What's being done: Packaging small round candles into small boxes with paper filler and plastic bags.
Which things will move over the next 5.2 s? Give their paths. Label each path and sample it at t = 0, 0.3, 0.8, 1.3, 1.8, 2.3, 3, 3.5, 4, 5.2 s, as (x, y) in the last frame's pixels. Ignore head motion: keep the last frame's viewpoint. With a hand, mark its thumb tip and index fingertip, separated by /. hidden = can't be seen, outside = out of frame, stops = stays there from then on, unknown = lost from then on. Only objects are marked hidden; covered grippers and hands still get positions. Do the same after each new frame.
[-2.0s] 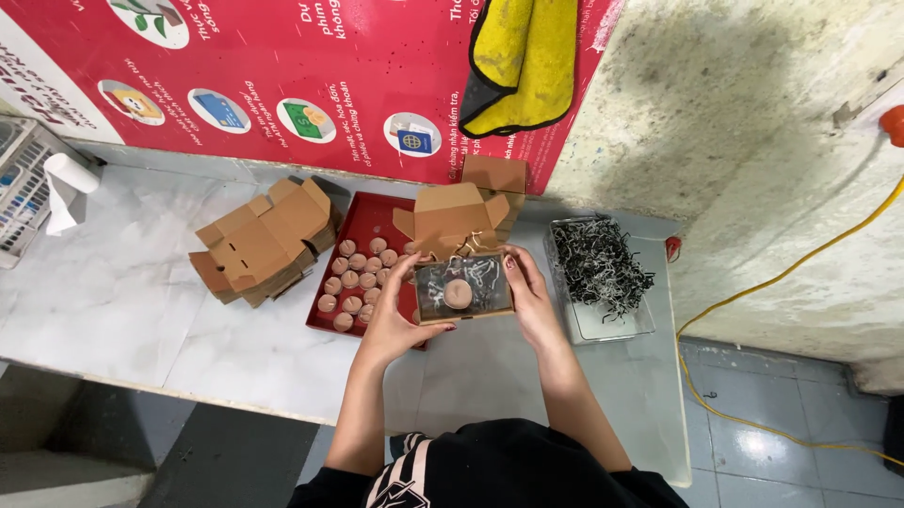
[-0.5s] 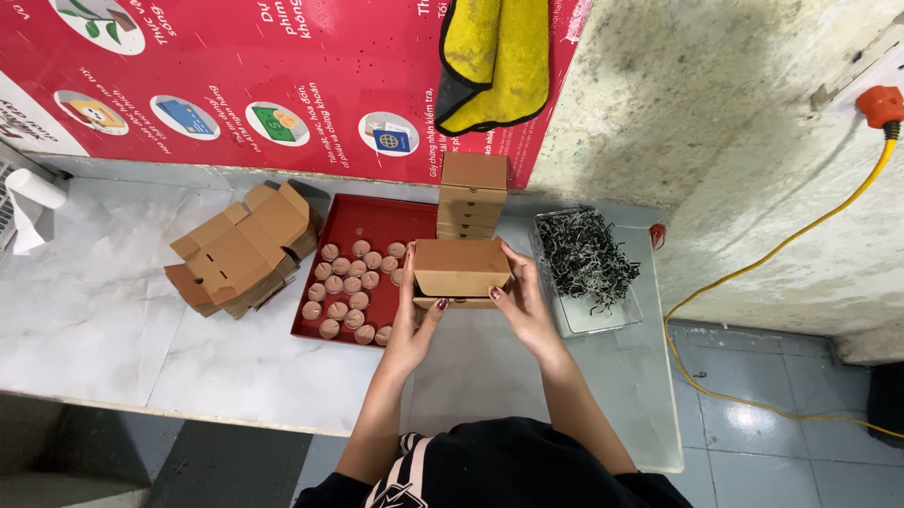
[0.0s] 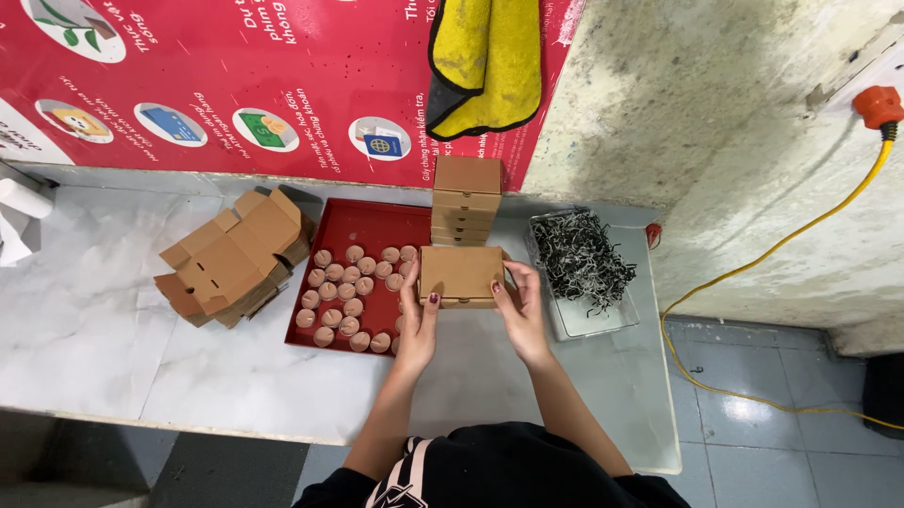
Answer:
brown cardboard box: (460, 275) (474, 190) (469, 167) stops
brown cardboard box: (233, 255) (233, 255) (233, 255) (233, 255) (233, 255) (240, 254) (272, 235) (488, 251) (476, 267) (472, 318)
left hand: (436, 294)/(417, 258) (449, 214)/(431, 176) (445, 189)/(433, 159) (451, 291)/(440, 269) (334, 289)/(332, 280) (272, 286)/(269, 276) (253, 261)/(248, 262) (476, 309)/(480, 301) (428, 312)/(428, 307) (442, 353)/(443, 341)
right hand: (495, 288)/(503, 265) (489, 223)/(512, 174) (491, 203)/(509, 156) (499, 295)/(497, 291) (611, 272)/(614, 267) (555, 296)/(554, 283) (491, 315)/(496, 296) (466, 333)/(505, 284) (512, 304)/(517, 288) (503, 334)/(500, 306)

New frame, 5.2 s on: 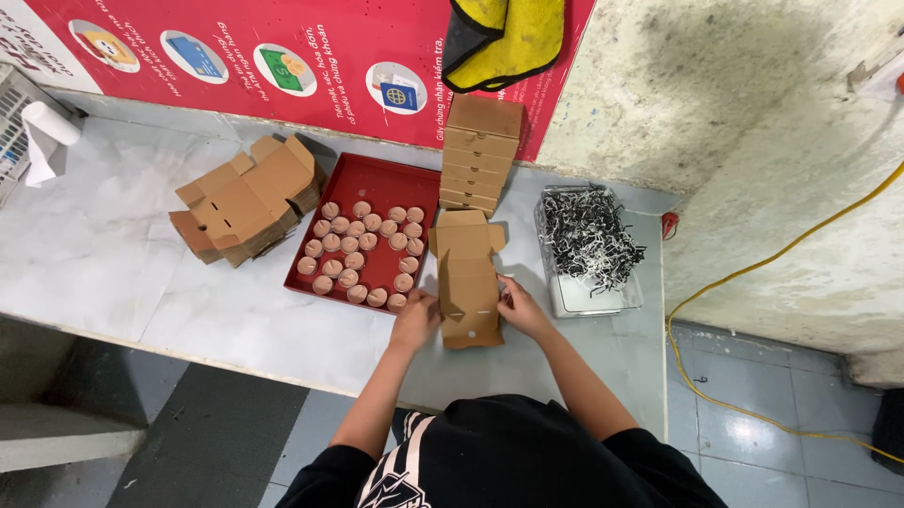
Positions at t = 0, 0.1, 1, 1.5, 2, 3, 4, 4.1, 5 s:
clump of white shredded paper: hidden hidden hidden hidden hidden (597, 237) (468, 231) (449, 241) (463, 282)
left hand: (435, 310)/(438, 299) (438, 318)/(435, 294) (449, 329)/(446, 266) (445, 324)/(443, 273) (451, 315)/(453, 306) (577, 266)/(584, 236) (456, 231)/(462, 225) (441, 236)/(447, 228) (447, 282)/(445, 270)
right hand: (498, 300)/(498, 273) (495, 310)/(497, 270) (482, 315)/(488, 267) (492, 290)/(495, 263) (483, 309)/(482, 303) (613, 246)/(619, 241) (577, 268)/(580, 255) (578, 274)/(582, 251) (484, 282)/(483, 274)

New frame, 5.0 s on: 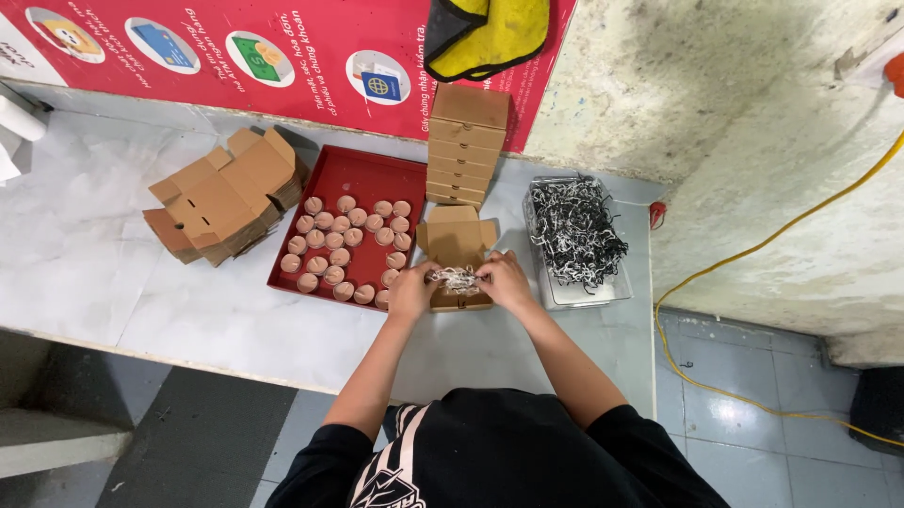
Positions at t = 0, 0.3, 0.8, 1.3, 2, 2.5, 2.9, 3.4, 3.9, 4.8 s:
small clear plastic bag: hidden hidden hidden hidden (574, 268) (581, 276) (537, 265) (451, 265) (418, 288) (394, 284)
left hand: (440, 280)/(438, 268) (441, 292)/(442, 270) (472, 307)/(460, 281) (486, 317)/(473, 293) (511, 300)/(506, 273) (565, 283)/(561, 254) (527, 251)/(523, 230) (442, 258)/(449, 259) (408, 287)/(414, 280) (384, 281)/(388, 277)
right hand: (478, 279)/(477, 271) (472, 281)/(464, 271) (476, 285)/(471, 285) (539, 242)/(534, 235) (567, 279)/(570, 259) (585, 278)/(578, 261) (568, 266)/(564, 239) (471, 298)/(468, 296) (432, 283)/(433, 248) (419, 284)/(402, 259)

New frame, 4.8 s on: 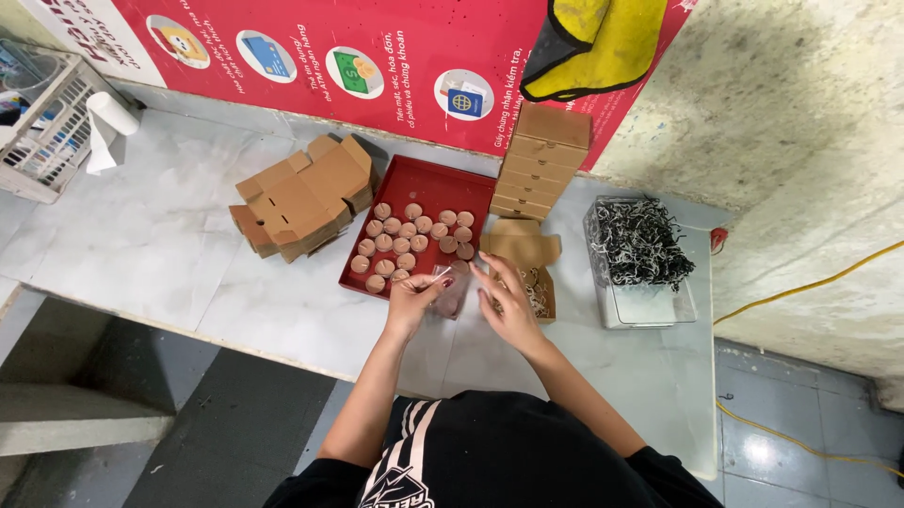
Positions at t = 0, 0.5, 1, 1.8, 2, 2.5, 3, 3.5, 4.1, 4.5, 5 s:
small clear plastic bag: (451, 288) (444, 276) (443, 278) (394, 234) (394, 234) (445, 239) (522, 266) (537, 284) (537, 272) (521, 285) (511, 299)
round pink tealight candle: (423, 295) (423, 295) (423, 295) (423, 297) (421, 286) (512, 263) (534, 246) (542, 268) (544, 279) (528, 289) (516, 305)
left hand: (442, 285)/(446, 281) (434, 271)/(439, 249) (433, 265)/(432, 255) (378, 243)/(369, 238) (380, 245)/(373, 242) (422, 250)/(426, 244) (510, 277)/(515, 272) (522, 275)/(523, 267) (507, 273)/(505, 271) (494, 285)/(495, 278) (487, 305)/(474, 281)
right hand: (486, 289)/(474, 263) (454, 271)/(456, 264) (447, 263)/(444, 254) (428, 308)/(421, 285) (424, 303)/(422, 284) (514, 280)/(520, 257) (546, 260)/(549, 235) (548, 263)/(540, 256) (571, 281)/(564, 280) (550, 286)/(548, 281) (533, 299)/(545, 281)

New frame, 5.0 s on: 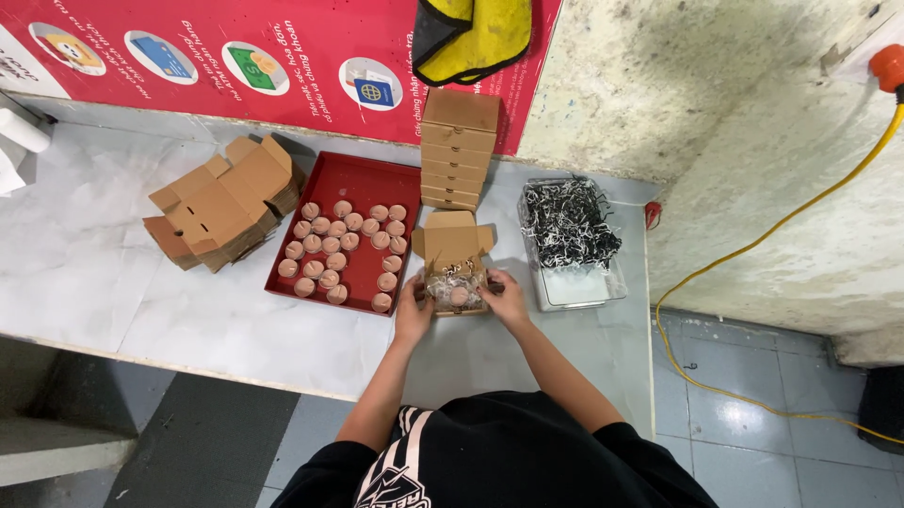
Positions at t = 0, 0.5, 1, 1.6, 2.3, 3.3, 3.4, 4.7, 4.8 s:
brown cardboard box: (453, 268) (459, 251) (471, 246) (484, 255) (476, 258) (476, 254) (483, 249) (514, 193) (514, 193)
clump of white shredded paper: (452, 285) (456, 268) (467, 261) (478, 270) hidden hidden hidden hidden hidden
small clear plastic bag: (456, 289) (460, 273) (474, 265) (481, 276) hidden hidden hidden hidden hidden
round pink tealight candle: (459, 295) (465, 276) (478, 268) (486, 280) hidden hidden hidden hidden hidden
left hand: (432, 297)/(417, 274) (420, 283)/(413, 252) (458, 328)/(420, 232) (463, 310)/(420, 238) (452, 285)/(424, 231) (446, 265)/(440, 242) (451, 264)/(440, 245) (487, 236)/(479, 216) (476, 246)/(480, 231)
right hand: (478, 288)/(491, 268) (501, 270)/(501, 245) (522, 243)/(517, 227) (532, 241)/(533, 224) (535, 256)/(524, 225) (499, 266)/(493, 263) (504, 257)/(498, 255) (518, 237)/(532, 219) (513, 240)/(533, 229)

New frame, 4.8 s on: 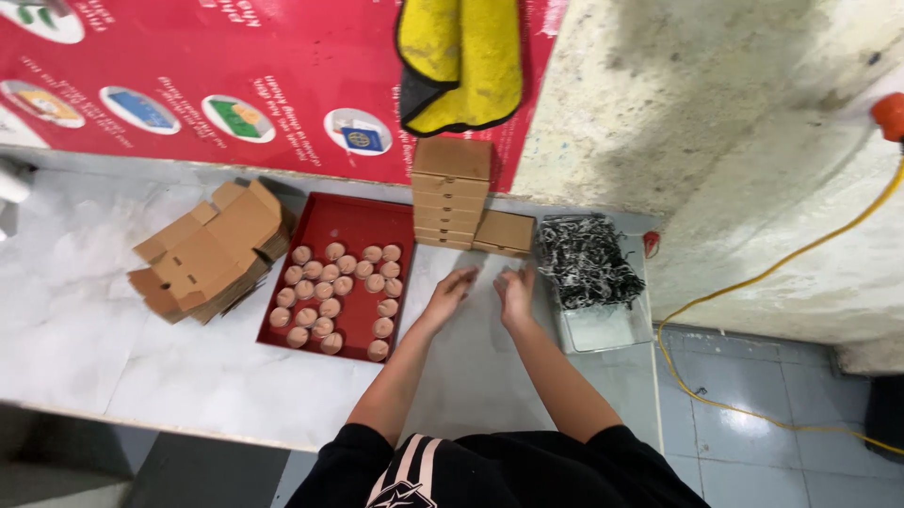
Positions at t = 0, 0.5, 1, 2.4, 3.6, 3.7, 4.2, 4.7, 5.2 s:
brown cardboard box: (206, 248) (197, 228) (215, 227) (448, 289) (445, 302) (446, 302) (446, 303) (443, 303) (444, 296)
left hand: (465, 281)/(470, 265) (238, 261)/(232, 249) (242, 268)/(242, 260) (409, 319)/(371, 294) (426, 352)/(412, 299) (426, 350)/(414, 293) (427, 344)/(423, 293) (428, 370)/(416, 299) (429, 347)/(432, 331)
right hand: (503, 274)/(524, 261) (398, 306)/(407, 285) (396, 306)/(407, 283) (467, 333)/(468, 322) (475, 341)/(476, 281) (476, 337)/(476, 276) (472, 336)/(468, 286) (464, 334)/(466, 285) (466, 338)/(463, 320)

